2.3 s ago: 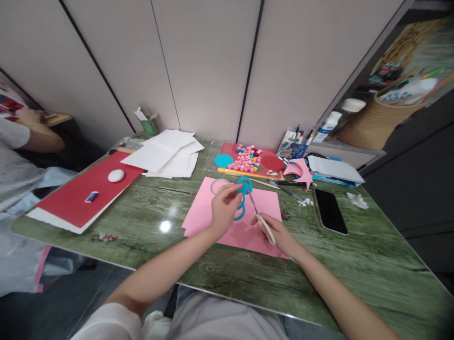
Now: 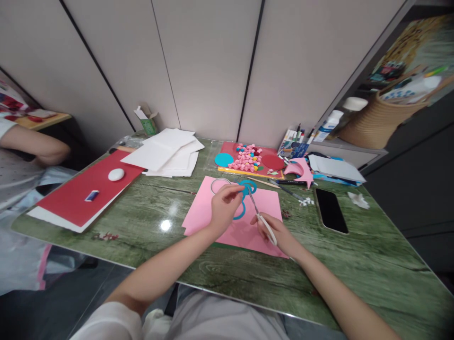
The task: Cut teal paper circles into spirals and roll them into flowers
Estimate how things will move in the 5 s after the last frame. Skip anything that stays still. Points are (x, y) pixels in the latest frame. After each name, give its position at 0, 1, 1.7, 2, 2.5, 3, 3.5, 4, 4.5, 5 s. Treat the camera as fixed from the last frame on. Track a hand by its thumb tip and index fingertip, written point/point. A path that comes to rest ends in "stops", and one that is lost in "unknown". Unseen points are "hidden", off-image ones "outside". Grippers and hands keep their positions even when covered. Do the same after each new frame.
left hand: (242, 194)/(244, 189) (243, 193)/(243, 185) (239, 190)/(239, 181) (240, 191)/(240, 183) (244, 193)/(244, 185) stops
right hand: (257, 222)/(252, 225) (258, 221)/(253, 224) (258, 223)/(254, 226) (258, 222)/(254, 225) (259, 222)/(254, 224) (258, 223)/(255, 227) (259, 222)/(256, 227) (259, 222)/(255, 226) (259, 222)/(257, 228) (260, 224)/(259, 231)

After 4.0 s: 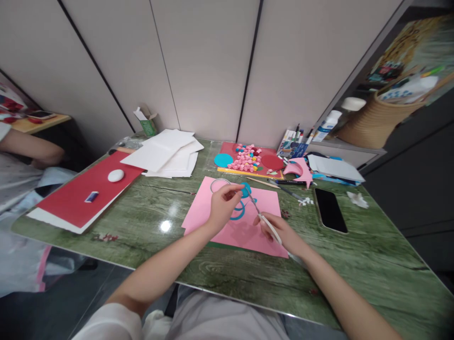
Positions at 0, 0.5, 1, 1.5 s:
teal paper circle/spiral: (244, 195) (243, 197) (241, 198) (236, 201)
white-handled scissors: (264, 219) (263, 220) (265, 222) (296, 208)
left hand: (242, 192)/(244, 187) (239, 191)/(243, 185) (239, 191)/(243, 186) (235, 187)/(236, 182)
right hand: (259, 222)/(255, 226) (259, 222)/(256, 228) (260, 224)/(259, 231) (289, 206)/(293, 211)

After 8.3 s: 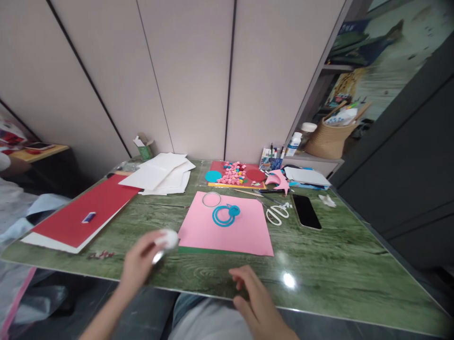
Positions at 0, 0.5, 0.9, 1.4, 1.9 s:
white oval earbud case: (165, 241) (123, 196) (118, 198) stops
left hand: (164, 243)/(165, 236) (129, 192)/(123, 189) (224, 207)/(221, 199) (224, 207)/(224, 203) (225, 210)/(226, 206)
right hand: (234, 298)/(229, 276) (255, 242)/(248, 238) (242, 211)/(237, 206) (244, 202)/(239, 199) (234, 216)/(233, 212)

